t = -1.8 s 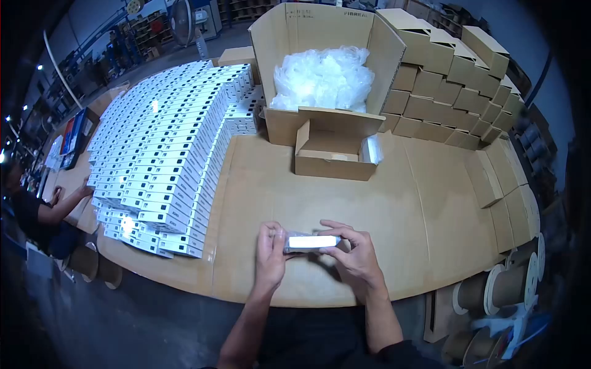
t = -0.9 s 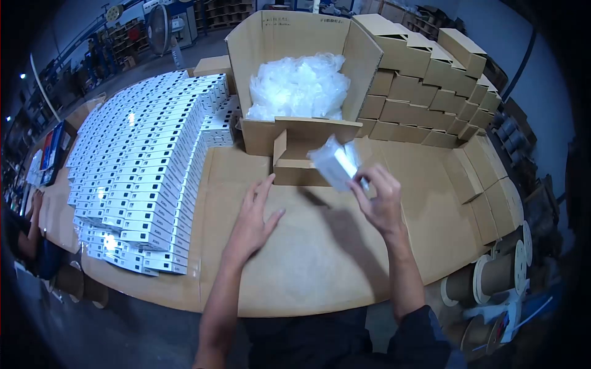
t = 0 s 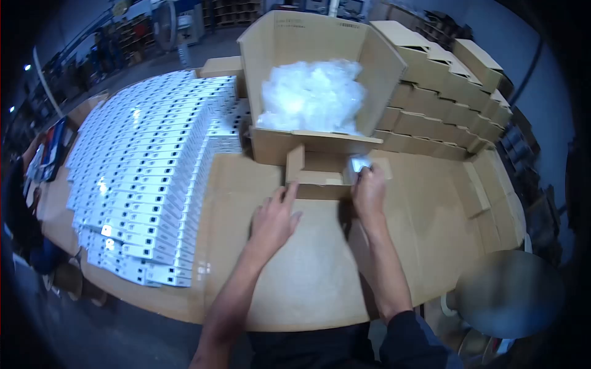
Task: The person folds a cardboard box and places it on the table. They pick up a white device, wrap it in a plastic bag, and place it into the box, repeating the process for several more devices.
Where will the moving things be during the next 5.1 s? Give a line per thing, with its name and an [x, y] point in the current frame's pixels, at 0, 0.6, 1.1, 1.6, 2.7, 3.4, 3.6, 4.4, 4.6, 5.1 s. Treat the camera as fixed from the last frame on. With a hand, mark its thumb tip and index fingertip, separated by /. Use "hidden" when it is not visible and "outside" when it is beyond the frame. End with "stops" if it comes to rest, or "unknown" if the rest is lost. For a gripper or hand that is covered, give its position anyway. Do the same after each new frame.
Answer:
white square device: hidden hidden [222, 139] [229, 144] [333, 55] [342, 60] [350, 62] [342, 255] [349, 259] [348, 256]
clear plastic bag: hidden hidden hidden hidden [311, 62] [320, 67] [320, 64] [310, 247] [312, 267] [316, 273]
left hand: [299, 216]/[293, 182] [230, 185]/[220, 163] [224, 156]/[223, 133] [229, 171]/[229, 156] [310, 59]/[306, 49] [323, 49]/[313, 53] [310, 44]/[299, 50] [274, 224]/[271, 236] [270, 243]/[271, 248] [309, 259]/[307, 254]
right hand: [360, 175]/[360, 173] [286, 183]/[282, 163] [254, 163]/[253, 149] [249, 155]/[245, 135] [317, 60]/[324, 63] [328, 65]/[332, 74] [338, 65]/[342, 77] [327, 271]/[327, 269] [332, 274]/[330, 274] [332, 275]/[334, 271]

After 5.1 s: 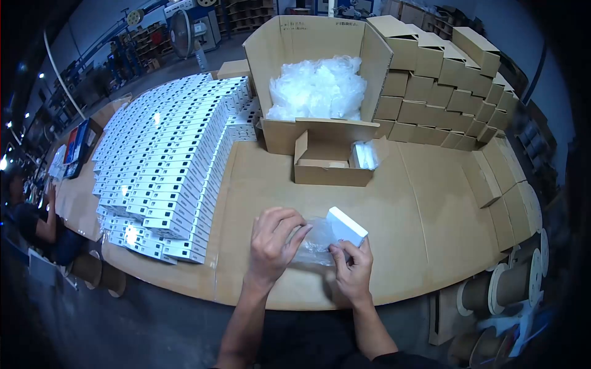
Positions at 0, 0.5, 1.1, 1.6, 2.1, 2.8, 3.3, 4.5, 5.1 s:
white square device: [346, 230] [337, 237] [345, 234] [335, 199] [326, 220] [321, 226] [305, 235] [307, 247] [306, 244]
clear plastic bag: [314, 244] [313, 244] [303, 236] [316, 250] [312, 251] [317, 251] [304, 251] [305, 245] [300, 242]
left hand: [306, 228]/[303, 221] [304, 225]/[297, 223] [315, 253]/[300, 231] [319, 263]/[308, 241] [315, 261]/[302, 239] [316, 262]/[304, 241] [282, 244]/[295, 237] [291, 240]/[299, 236] [276, 231]/[293, 232]
right hand: [330, 248]/[333, 245] [328, 255]/[331, 253] [333, 250]/[333, 244] [352, 209]/[376, 200] [338, 215]/[357, 205] [327, 213]/[337, 204] [326, 219]/[329, 207] [317, 249]/[316, 242] [313, 253]/[311, 238]

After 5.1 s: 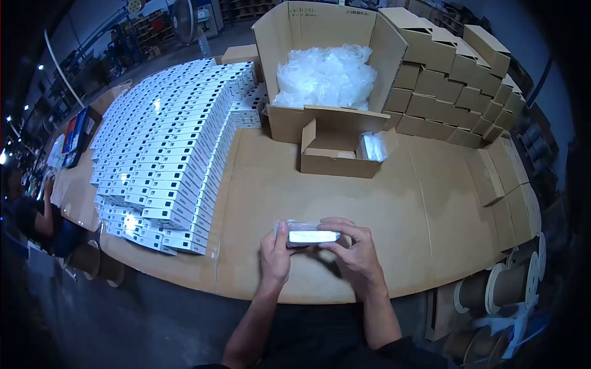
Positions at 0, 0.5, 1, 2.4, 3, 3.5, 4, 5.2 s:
white square device: [313, 237] [324, 234] [324, 221] [365, 142] stops
clear plastic bag: [307, 234] [315, 233] [319, 222] [365, 140] stops
white square device: hidden hidden hidden hidden hidden [241, 111] [244, 117] [355, 48]
left hand: [282, 222]/[299, 224] [310, 242]/[302, 207] [316, 231]/[319, 213] [311, 185]/[306, 151] [262, 161]/[254, 145] [251, 127]/[247, 107] [244, 126]/[240, 116] [321, 55]/[319, 52]
right hand: [320, 246]/[319, 231] [329, 244]/[329, 226] [342, 232]/[340, 225] [361, 150]/[365, 149] [329, 156]/[340, 130] [273, 143]/[271, 119] [266, 138]/[266, 113] [337, 65]/[342, 54]

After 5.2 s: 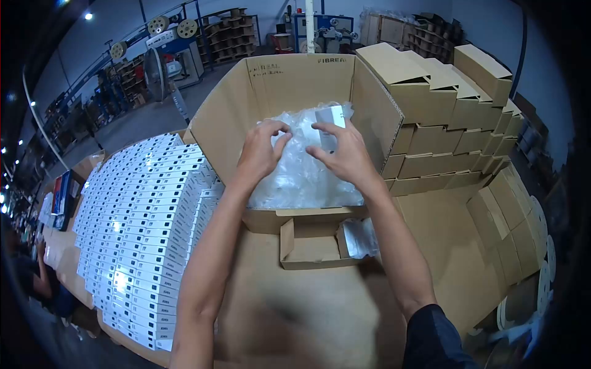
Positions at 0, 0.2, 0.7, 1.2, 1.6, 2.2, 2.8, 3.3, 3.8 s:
white square device: [331, 121] [310, 106] [330, 121] [334, 309] [339, 323] [325, 330] [336, 334] [338, 338] [333, 349]
clear plastic bag: hidden [298, 127] [299, 167] [284, 322] [303, 362] [310, 353] [305, 354] [318, 360] [307, 362]
left hand: [288, 136]/[286, 131] [285, 114]/[285, 112] [272, 149]/[274, 154] [234, 306]/[250, 311] [261, 349]/[272, 350] [264, 350]/[275, 350] [276, 345]/[277, 340] [312, 358]/[306, 357] [294, 347]/[290, 344]
right hand: [309, 151]/[316, 130] [293, 132]/[304, 118] [328, 131]/[323, 148] [330, 327]/[330, 326] [355, 325]/[339, 333] [335, 329]/[326, 340] [329, 349]/[326, 347] [326, 351]/[330, 346] [326, 362]/[328, 359]

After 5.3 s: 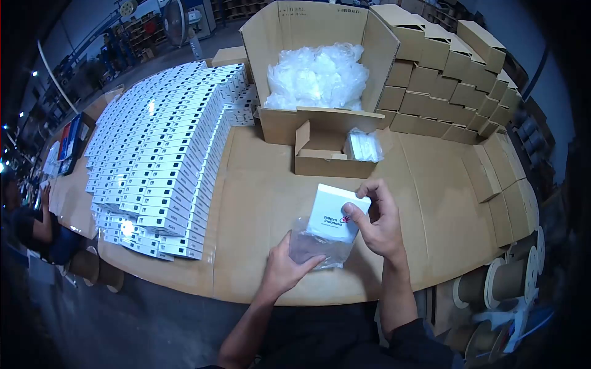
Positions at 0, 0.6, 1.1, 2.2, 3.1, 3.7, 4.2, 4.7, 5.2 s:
white square device: [337, 215] [316, 230] [314, 233] [308, 231] [318, 225] [370, 168] [368, 143] [353, 140] [349, 147]
clear plastic bag: [319, 247] [314, 248] [313, 240] [306, 229] [312, 227] [366, 165] [366, 139] [353, 136] [348, 145]
left hand: [323, 256]/[309, 233] [291, 237]/[302, 229] [287, 233]/[295, 219] [286, 219]/[300, 222] [307, 232]/[311, 218] [333, 178]/[328, 154] [329, 184]/[337, 156] [324, 190]/[337, 160] [321, 189]/[338, 160]
right hand: [344, 206]/[357, 198] [327, 211]/[329, 205] [340, 227]/[338, 224] [336, 231]/[334, 221] [331, 232]/[329, 209] [387, 183]/[391, 176] [379, 158]/[387, 157] [354, 147]/[360, 142] [349, 152]/[354, 153]

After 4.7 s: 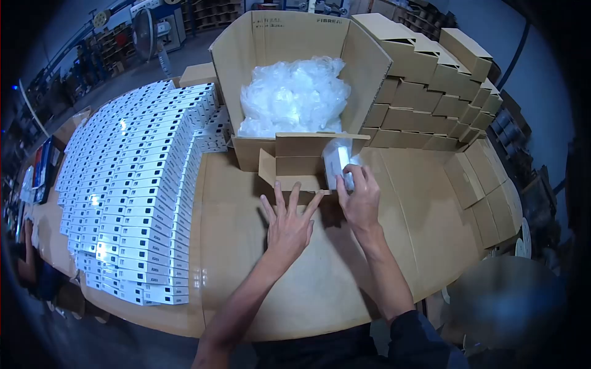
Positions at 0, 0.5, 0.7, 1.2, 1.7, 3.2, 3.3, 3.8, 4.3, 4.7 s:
white square device: hidden hidden hidden hidden [209, 146] [305, 62] [308, 63] [331, 55] [332, 182] [334, 246]
clear plastic bag: hidden hidden hidden hidden hidden [289, 73] [289, 71] [288, 52] [299, 180] [302, 264]
left hand: [310, 223]/[322, 192] [306, 221]/[323, 192] [308, 222]/[321, 190] [214, 165]/[210, 147] [211, 154]/[210, 141] [282, 57]/[279, 56] [278, 48]/[277, 46] [266, 43]/[271, 49] [257, 164]/[267, 166] [308, 289]/[283, 253]
right hand: [340, 177]/[347, 172] [333, 180]/[338, 180] [329, 196]/[342, 172] [233, 198]/[235, 167] [232, 180]/[232, 156] [296, 82]/[301, 79] [299, 81]/[303, 78] [327, 45]/[319, 53] [322, 202]/[322, 210] [326, 263]/[321, 266]

